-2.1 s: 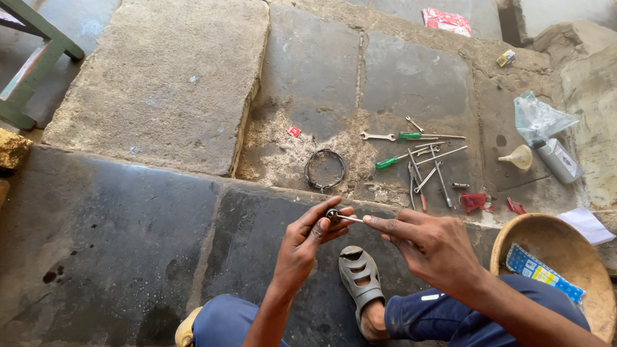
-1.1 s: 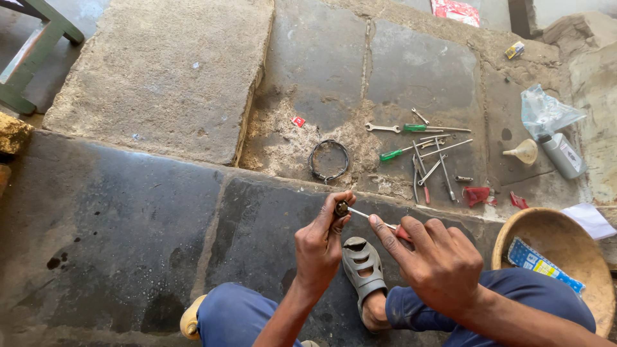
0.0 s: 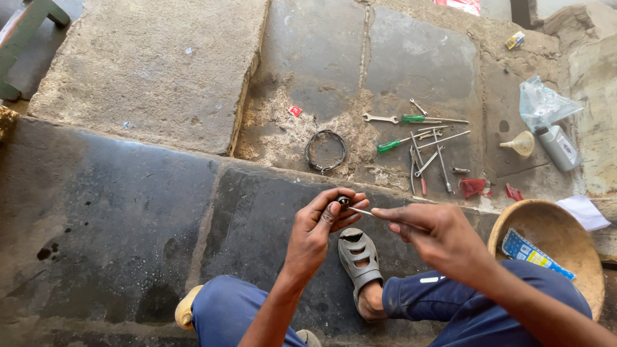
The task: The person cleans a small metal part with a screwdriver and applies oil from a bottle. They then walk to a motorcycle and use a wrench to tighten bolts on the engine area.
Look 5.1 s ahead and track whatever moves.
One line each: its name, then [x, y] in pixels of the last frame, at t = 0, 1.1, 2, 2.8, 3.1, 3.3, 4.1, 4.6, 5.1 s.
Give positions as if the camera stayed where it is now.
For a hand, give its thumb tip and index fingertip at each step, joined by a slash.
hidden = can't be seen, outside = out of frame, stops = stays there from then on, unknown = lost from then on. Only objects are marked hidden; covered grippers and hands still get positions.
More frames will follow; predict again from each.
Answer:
small round dark metal part: [343, 201] [331, 208] [330, 215] [313, 221] [316, 229] [309, 229] [160, 275] [140, 273] [235, 238]
red-handled screwdriver: [384, 218] [370, 216] [361, 219] [348, 226] [348, 227] [342, 227] [198, 247] stops
yellowish oil squeeze bottle: [188, 307] [188, 307] [188, 307] [188, 307] [188, 307] [188, 307] [188, 307] [186, 281] [339, 210]
left hand: [337, 202]/[353, 194] [324, 205]/[333, 194] [328, 214]/[338, 203] [309, 220]/[321, 212] [312, 225]/[324, 220] [305, 227]/[316, 220] [123, 275]/[167, 254] [137, 273]/[148, 260] [243, 240]/[244, 230]
right hand: [394, 230]/[377, 213] [387, 233]/[363, 216] [370, 235]/[354, 220] [355, 245]/[335, 229] [353, 243]/[336, 231] [342, 249]/[326, 238] [189, 341]/[175, 313] [130, 333]/[124, 305] [296, 271]/[293, 234]

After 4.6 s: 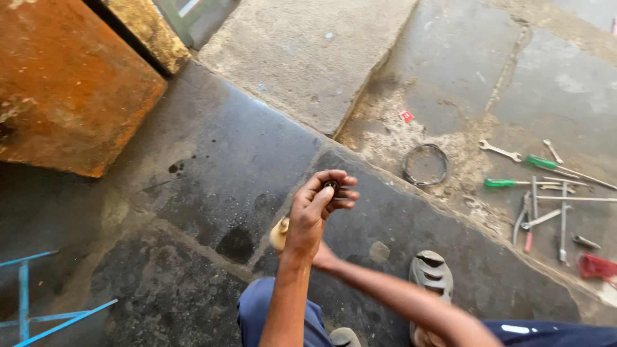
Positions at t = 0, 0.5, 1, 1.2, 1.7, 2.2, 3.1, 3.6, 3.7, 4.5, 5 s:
small round dark metal part: [331, 188] [414, 198] [456, 193] [449, 191] [464, 195] [470, 195] [463, 202] [486, 202] [490, 202] [585, 207] [603, 102]
yellowish oil squeeze bottle: [282, 234] [497, 226] [521, 236] [520, 236] [524, 235] [530, 234] [521, 232] [533, 233] [533, 232] outside outside
left hand: [328, 187]/[343, 176] [424, 205]/[430, 192] [462, 200]/[473, 187] [456, 197]/[464, 184] [473, 204]/[475, 193] [477, 206]/[486, 190] [470, 198]/[479, 196] [458, 175]/[496, 189] [456, 173]/[500, 188] [578, 207]/[595, 201] [601, 90]/[598, 99]
right hand: [280, 255]/[275, 222] [526, 269]/[549, 215] [578, 264]/[602, 212] [564, 262]/[589, 209] [582, 269]/[605, 217] [597, 271]/[614, 219] [578, 282]/[607, 218] [591, 283]/outside [594, 281]/outside outside outside

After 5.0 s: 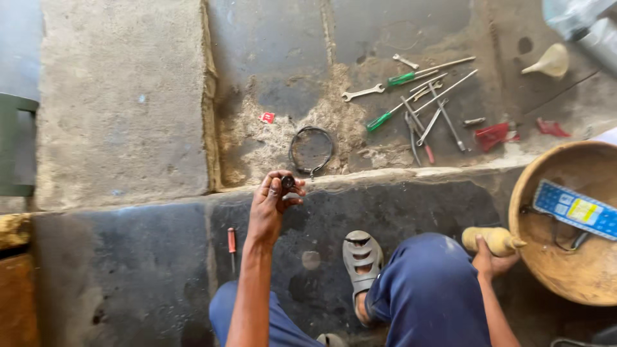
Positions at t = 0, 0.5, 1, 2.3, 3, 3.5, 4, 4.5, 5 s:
small round dark metal part: [287, 182] outside hidden hidden hidden hidden hidden hidden hidden
yellowish oil squeeze bottle: [490, 241] [522, 85] stops
left hand: [274, 181]/[287, 175] outside unknown
right hand: [480, 215]/[531, 226] [490, 113]/[476, 133] unknown

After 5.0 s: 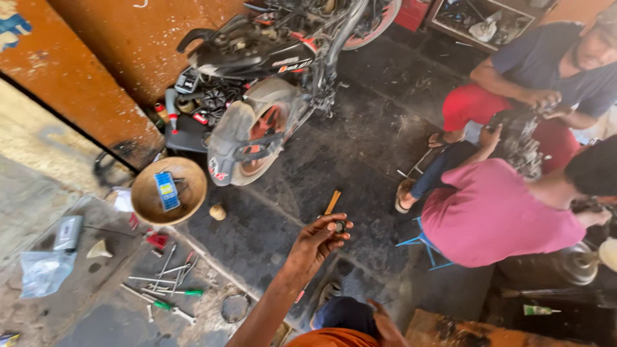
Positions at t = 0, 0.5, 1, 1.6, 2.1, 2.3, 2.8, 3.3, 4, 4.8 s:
small round dark metal part: [338, 227] [382, 130] [379, 15] outside outside outside hidden hidden hidden hidden
left hand: [333, 223]/[344, 215] [378, 117]/[391, 135] outside/[380, 26] outside outside outside outside outside outside outside
right hand: [369, 310]/[368, 304] [407, 154]/[410, 146] [324, 21]/[320, 18] outside outside outside outside outside outside outside

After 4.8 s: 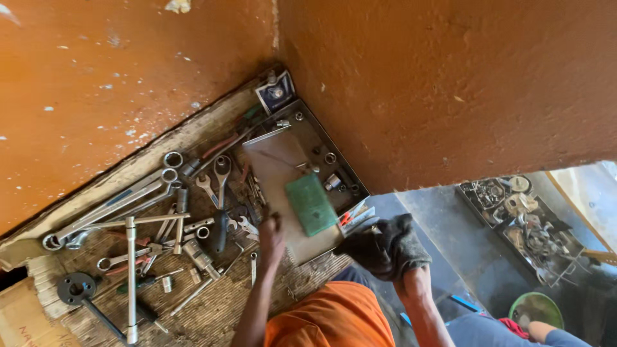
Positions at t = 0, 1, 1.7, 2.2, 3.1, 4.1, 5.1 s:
dark grey rag: [388, 247] [382, 266] [362, 258] [253, 276] outside outside outside
metal box lid with green pad: [292, 193] [318, 173] [327, 152] [327, 152] hidden hidden hidden
left hand: [279, 212]/[282, 209] [309, 188]/[314, 199] [329, 229]/[331, 225] [298, 320]/[257, 315] outside outside outside
right hand: [405, 238]/[402, 221] [393, 257]/[378, 241] [360, 248]/[347, 243] [249, 278]/[235, 277] outside outside outside

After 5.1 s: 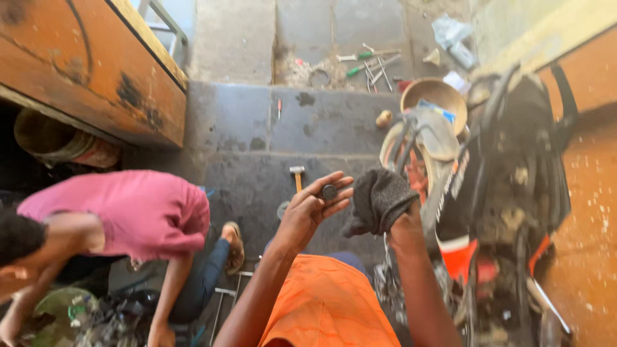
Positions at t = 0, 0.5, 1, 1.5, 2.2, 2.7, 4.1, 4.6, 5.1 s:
small round dark metal part: [329, 193] [324, 6] outside outside outside hidden hidden hidden hidden
dark grey rag: [381, 200] [378, 72] outside outside outside outside outside outside outside
left hand: [319, 205]/[339, 175] [317, 9]/outside outside outside outside outside outside outside outside
right hand: [393, 194]/[398, 174] [380, 60]/[375, 54] outside outside outside outside outside outside outside

